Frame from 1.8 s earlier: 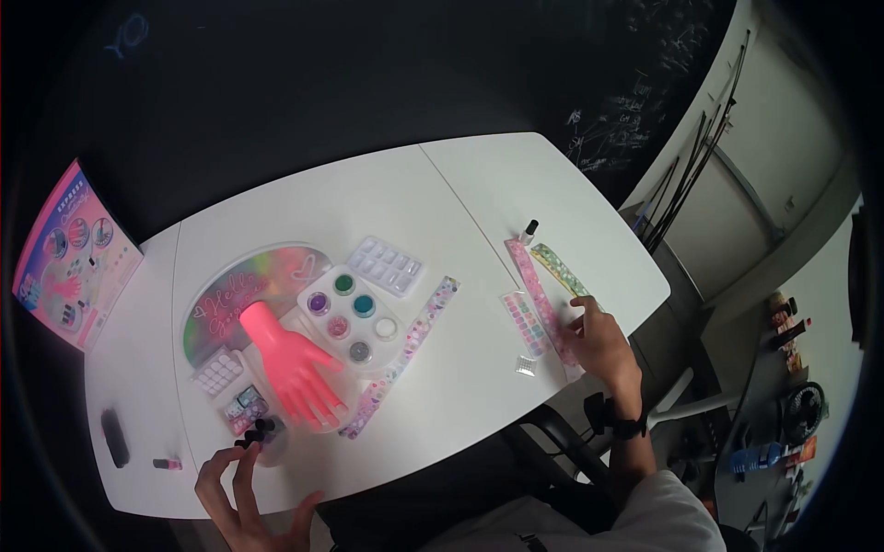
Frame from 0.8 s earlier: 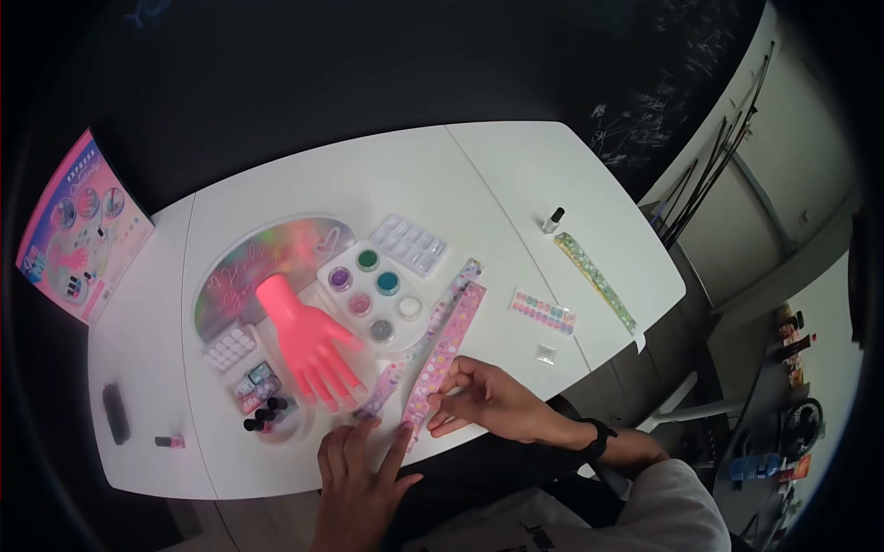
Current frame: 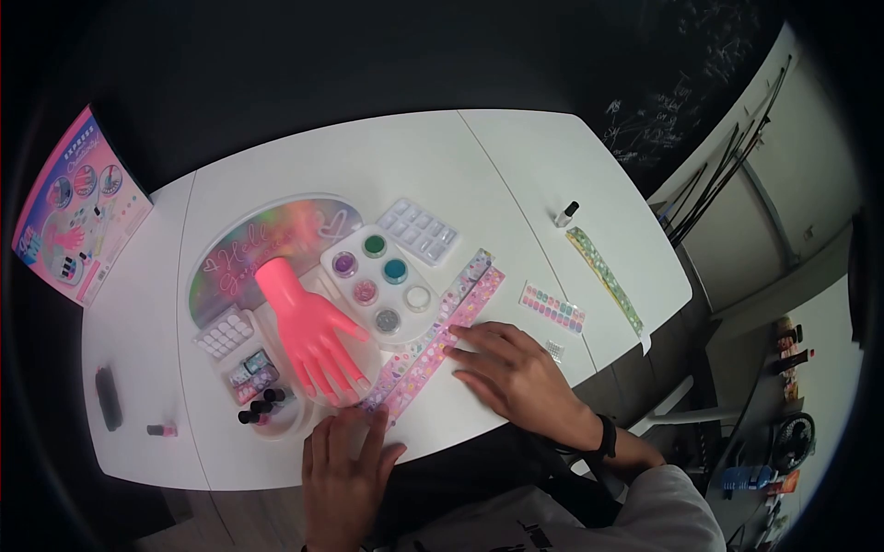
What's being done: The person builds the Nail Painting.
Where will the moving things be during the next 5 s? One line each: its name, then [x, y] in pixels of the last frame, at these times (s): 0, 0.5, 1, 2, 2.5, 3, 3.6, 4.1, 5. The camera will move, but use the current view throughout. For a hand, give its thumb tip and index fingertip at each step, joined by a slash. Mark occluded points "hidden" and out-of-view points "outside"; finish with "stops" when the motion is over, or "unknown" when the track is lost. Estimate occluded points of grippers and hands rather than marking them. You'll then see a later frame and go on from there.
green patterned foil strip: [609, 280] [609, 280] [609, 280] [609, 280] [609, 280] [608, 276] [634, 273] [616, 290] [528, 325]
left hand: [399, 450]/[381, 410] [396, 445]/[385, 411] [395, 444]/[387, 409] [395, 445]/[390, 409] [396, 448]/[390, 405] [400, 447]/[385, 402] [410, 456]/[378, 401] [429, 465]/[401, 418] [396, 431]/[376, 409]
right hand: [464, 375]/[454, 348] [459, 373]/[452, 342] [460, 379]/[465, 322] [484, 328]/[478, 289] [475, 333]/[479, 289] [604, 288]/[614, 264] [634, 284]/[640, 274] [585, 344]/[600, 333] [510, 324]/[520, 310]

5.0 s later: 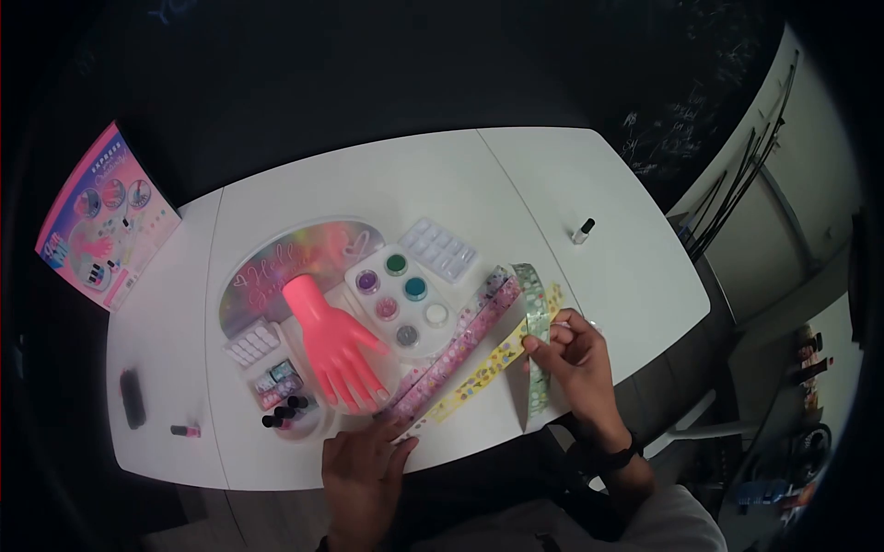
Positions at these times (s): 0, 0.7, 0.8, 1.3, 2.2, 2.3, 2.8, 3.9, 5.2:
green patterned foil strip: [539, 341] [520, 343] [520, 338] [558, 325] [500, 371] [495, 367] [492, 355] [484, 357] [482, 363]
yellow patterned foil strip: [493, 362] [477, 355] [475, 356] [474, 346] [467, 354] stops
left hand: [411, 440]/[393, 418] [422, 441]/[403, 414] [420, 440]/[404, 416] [423, 442]/[405, 419] [439, 451]/[431, 432] [435, 445]/[425, 425] [441, 452]/[426, 420] [421, 443]/[411, 421] [424, 451]/[419, 434]
right hand: [523, 340]/[534, 326] [507, 332]/[519, 325] [508, 332]/[517, 321] [544, 325]/[550, 318] [527, 341]/[534, 329] [522, 333]/[537, 319] [524, 317]/[542, 294] [515, 324]/[538, 291] [571, 333]/[576, 305]

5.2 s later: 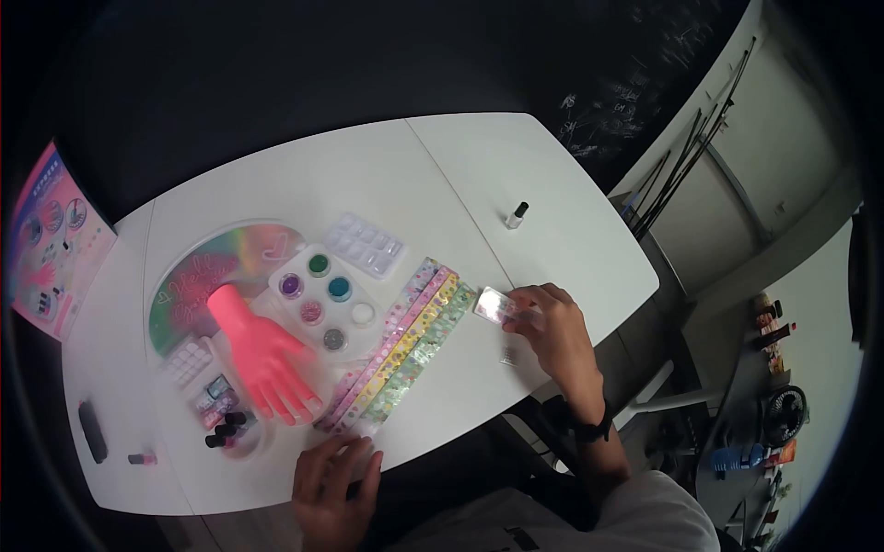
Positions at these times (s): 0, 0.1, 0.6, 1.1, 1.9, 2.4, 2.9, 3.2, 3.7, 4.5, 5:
pastel nail sticker sheet: [500, 309] [503, 310] [487, 305] [428, 314] [413, 328] stops
clear nail polish bottle: [517, 215] [517, 215] [517, 215] [517, 215] [517, 215] [439, 290] [416, 328] stops
pink nail polish bottle: [142, 460] [142, 460] [142, 460] [142, 460] [142, 460] [142, 460] [142, 460] [142, 460] [175, 465] [294, 443] [293, 444]
small silver gem packet: [508, 356] [508, 356] [508, 356] [508, 356] [508, 356] [508, 356] [508, 356] [508, 356] [508, 356] [510, 353] [448, 378]
left hand: [371, 457]/[361, 441] [369, 459]/[359, 442] [364, 465]/[355, 450] [361, 469]/[350, 450] [370, 475]/[355, 461] [363, 477]/[348, 459] [162, 489]/[141, 471] [128, 477]/[101, 446] [171, 472]/[163, 454] [298, 464]/[281, 429] [380, 475]/[381, 460]
right hand: [511, 321]/[514, 292] [515, 318]/[517, 295] [483, 296]/[477, 280] [436, 313]/[449, 290] [518, 211]/[525, 187] [443, 298]/[429, 279] [422, 348]/[402, 317] [450, 329]/[434, 295] [542, 350]/[540, 313] [513, 361]/[520, 340] [458, 388]/[451, 369]

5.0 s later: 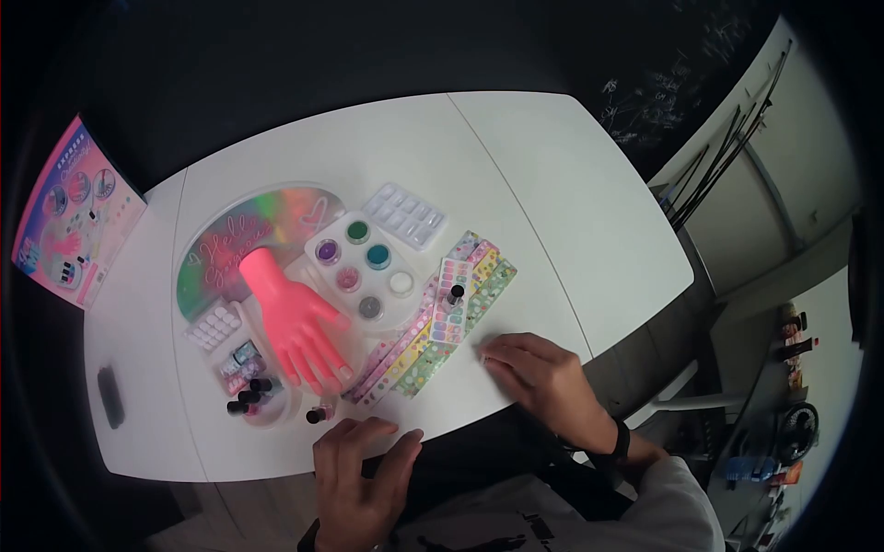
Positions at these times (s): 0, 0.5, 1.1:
small silver gem packet: [483, 355] [474, 367] [470, 367]
left hand: [406, 451]/[408, 436] [407, 454]/[403, 438] [419, 471]/[422, 460]
right hand: [493, 366]/[487, 346] [485, 379]/[486, 352] [493, 212]/[495, 201]

